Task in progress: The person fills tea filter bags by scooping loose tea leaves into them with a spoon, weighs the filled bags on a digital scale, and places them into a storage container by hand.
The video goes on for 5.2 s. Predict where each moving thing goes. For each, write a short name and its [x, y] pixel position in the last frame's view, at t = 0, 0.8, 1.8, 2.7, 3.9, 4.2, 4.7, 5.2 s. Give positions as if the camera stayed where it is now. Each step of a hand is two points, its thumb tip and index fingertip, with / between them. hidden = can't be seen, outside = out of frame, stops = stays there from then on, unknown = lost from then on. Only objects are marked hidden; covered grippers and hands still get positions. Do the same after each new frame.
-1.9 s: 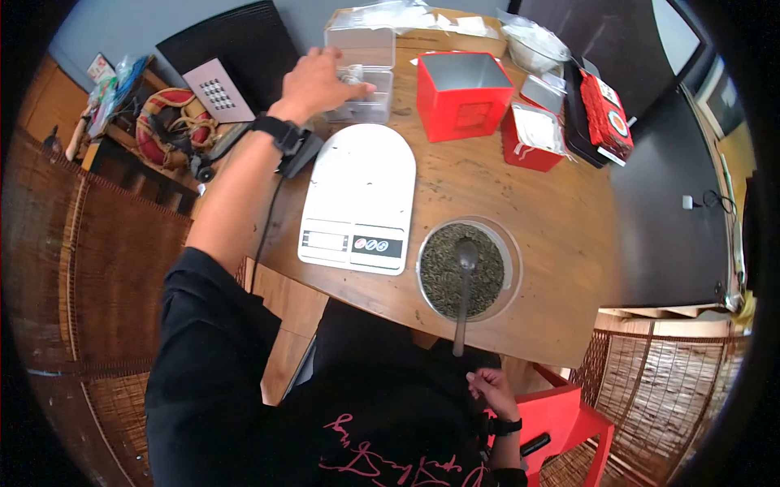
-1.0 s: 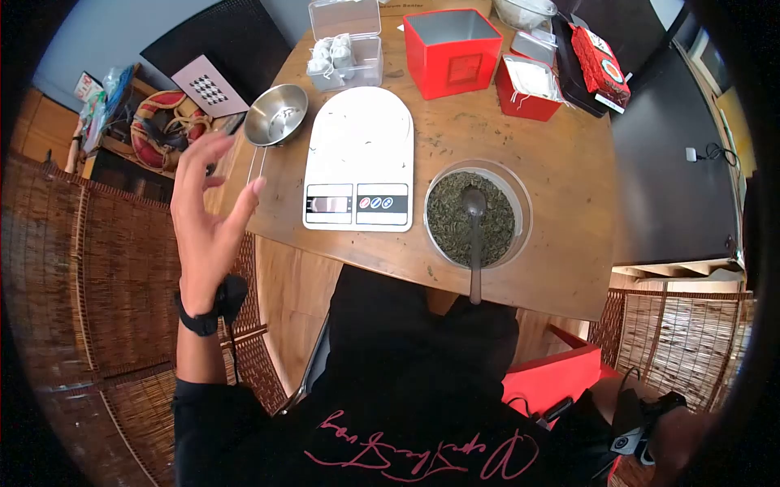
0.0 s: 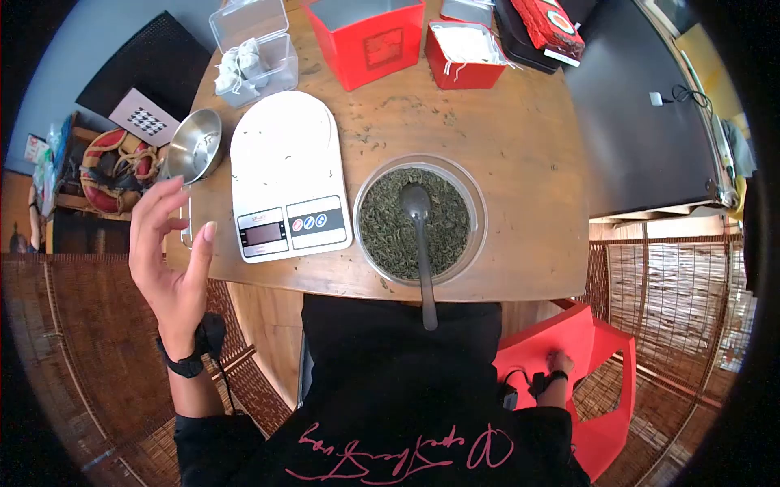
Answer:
white drawstring tea filter bag: hidden hidden hidden hidden [377, 49] [373, 41] [352, 69] [360, 92]
left hand: [204, 222]/[187, 191] [431, 82]/[433, 52] [466, 51]/[464, 47] [462, 39]/[460, 39] [338, 41]/[332, 35] [359, 62]/[337, 38] [357, 88]/[352, 79] [362, 107]/[359, 84]
right hand: [559, 347]/[557, 352] [558, 353]/[555, 359] [604, 316]/[603, 317] [611, 311]/[609, 311] [396, 69]/[404, 58] [403, 55]/[420, 53] [368, 70]/[384, 56] [379, 89]/[383, 68]

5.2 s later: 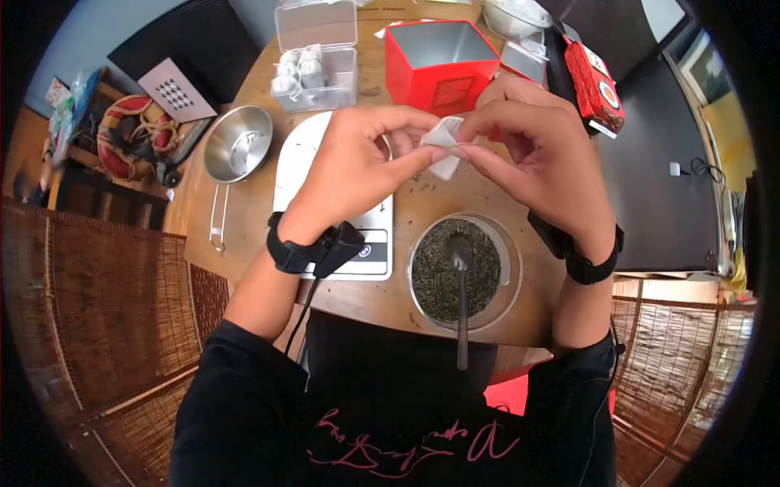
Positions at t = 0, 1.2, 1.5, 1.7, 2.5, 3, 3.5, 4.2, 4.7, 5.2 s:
white drawstring tea filter bag: [442, 145] [456, 155] [454, 153] [455, 157] [453, 171] [443, 129] [427, 120] [426, 116] [427, 118] [435, 139]
metal spoon: [462, 292] [462, 292] [462, 292] [462, 292] [462, 292] [462, 292] [462, 292] [468, 232] [498, 177] [487, 195]
clear round container of loose tea leaves: [463, 272] [463, 272] [463, 272] [463, 272] [463, 272] [463, 272] [467, 241] [471, 204] stops
left hand: [437, 157]/[437, 133] [442, 181]/[464, 172] [446, 184]/[440, 180] [445, 186]/[434, 177] [441, 212]/[463, 167] [437, 168]/[447, 146] [432, 157]/[436, 113] [435, 153]/[435, 115] [436, 156]/[437, 114] [434, 176]/[441, 142]
right hand: [466, 151]/[475, 133] [492, 149]/[490, 134] [492, 151]/[491, 135] [489, 155]/[487, 137] [493, 167]/[486, 157] [508, 195]/[526, 170] [485, 190]/[490, 180] [496, 256]/[465, 237] [513, 185]/[507, 172] [505, 206]/[495, 193]

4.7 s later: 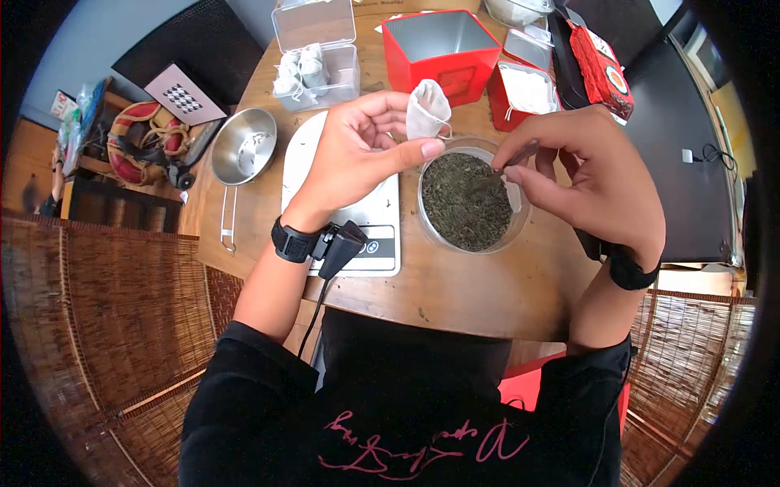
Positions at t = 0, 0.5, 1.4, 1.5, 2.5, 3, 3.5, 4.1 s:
white drawstring tea filter bag: [427, 112] [435, 132] [448, 144] [449, 139] [444, 146] [459, 184] [461, 179] [456, 173]
metal spoon: [502, 169] [492, 187] [512, 169] [508, 173] [501, 180] [501, 177] stops
left hand: [436, 150]/[437, 107] [437, 171]/[443, 135] [458, 185]/[469, 143] [459, 182]/[469, 142] [456, 175]/[470, 140] [452, 192]/[468, 154] [436, 177]/[452, 160] [434, 169]/[445, 161]
right hand: [516, 177]/[509, 164] [510, 199]/[499, 186] [527, 160]/[521, 149] [521, 159]/[515, 150] [514, 175]/[506, 164] [513, 170]/[503, 156] [510, 169]/[502, 156] [514, 163]/[506, 153]

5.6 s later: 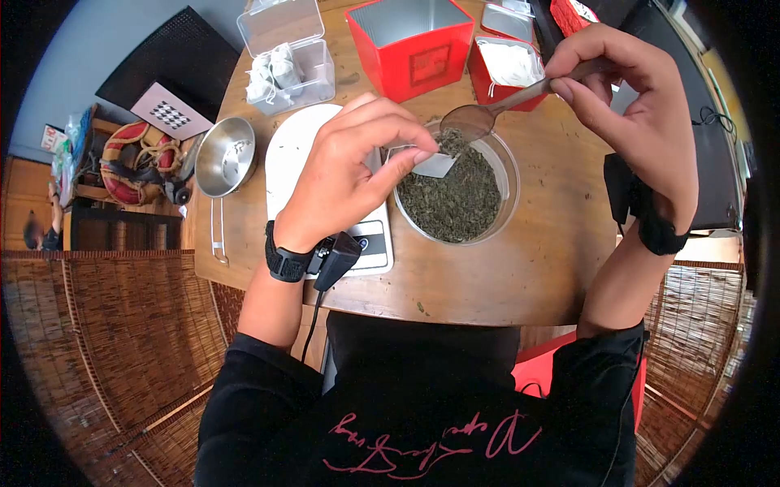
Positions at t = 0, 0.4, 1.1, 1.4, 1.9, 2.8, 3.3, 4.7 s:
white drawstring tea filter bag: [436, 158] [436, 163] [436, 159] [438, 161] [437, 159] [443, 166] [445, 172] [448, 174]
metal spoon: [506, 103] [502, 122] [498, 117] [494, 116] [506, 107] [478, 161] [492, 156] [517, 108]
left hand: [418, 157]/[419, 147] [417, 152]/[418, 142] [424, 172]/[431, 152] [414, 169]/[428, 152] [413, 167]/[419, 159] [418, 168]/[426, 158] [421, 175]/[430, 163] [421, 175]/[432, 162]
right hand: [560, 89]/[556, 77] [566, 105]/[562, 96] [546, 109]/[540, 97] [538, 103]/[534, 91] [551, 80]/[552, 75] [490, 146]/[484, 138] [506, 120]/[498, 113] [568, 90]/[559, 78]

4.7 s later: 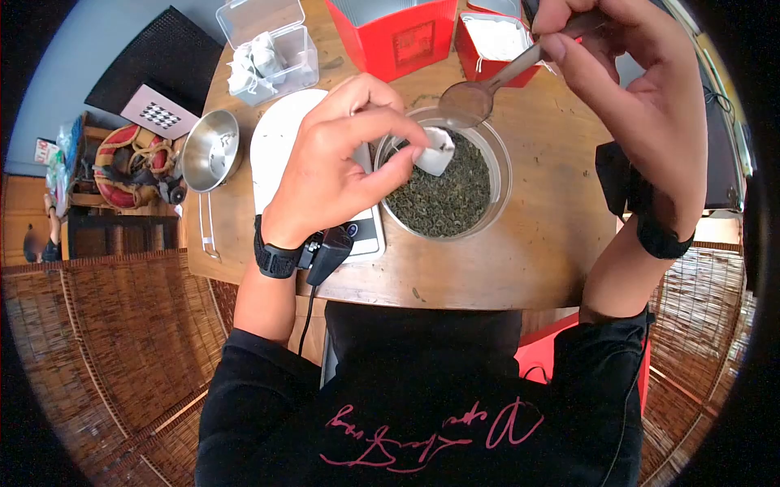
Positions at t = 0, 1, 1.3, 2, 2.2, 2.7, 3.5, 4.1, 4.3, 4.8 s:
metal spoon: [503, 75] [470, 135] [488, 126] [493, 86] [490, 88] [470, 134] [494, 130] [498, 93] [496, 91] [514, 93]
right hand: [558, 54]/[547, 41] [486, 115]/[481, 102] [509, 93]/[505, 81] [536, 62]/[535, 50] [547, 61]/[545, 46] [490, 112]/[479, 107] [515, 89]/[504, 78] [530, 57]/[530, 46] [533, 61]/[530, 54] [517, 89]/[512, 85]

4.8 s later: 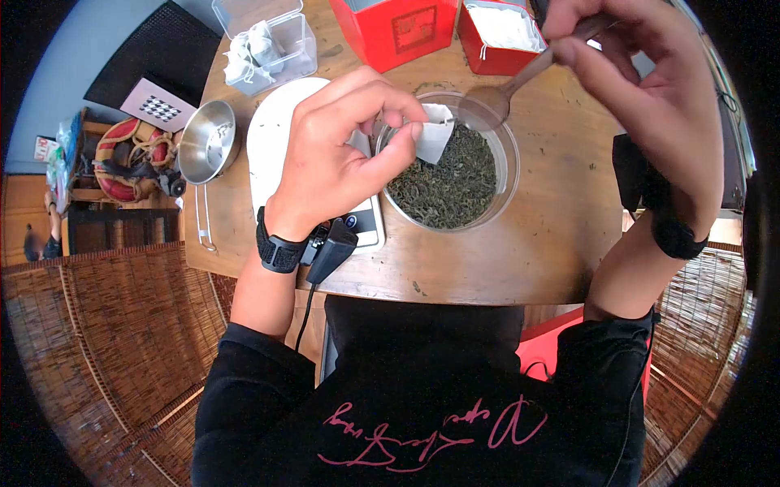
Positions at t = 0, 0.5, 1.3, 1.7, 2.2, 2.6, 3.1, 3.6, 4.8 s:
white drawstring tea filter bag: [434, 134] [433, 125] [437, 132] [436, 144] [439, 135] [424, 123] [425, 126] [422, 121] [430, 111]
metal spoon: [520, 78] [469, 129] [504, 102] [502, 63] [502, 62] [438, 160] [438, 161] [430, 168] [496, 113]
left hand: [411, 133]/[417, 120] [413, 127]/[415, 114] [408, 136]/[418, 126] [412, 142]/[422, 131] [411, 138]/[419, 130] [410, 124]/[411, 109] [410, 119]/[412, 103] stops
right hand: [524, 74]/[518, 70] [485, 117]/[473, 103] [536, 53]/[532, 49] [539, 28]/[534, 18] [565, 39]/[561, 26] [473, 132]/[460, 122] [469, 128]/[463, 118] [468, 129]/[461, 124] [527, 84]/[517, 70]

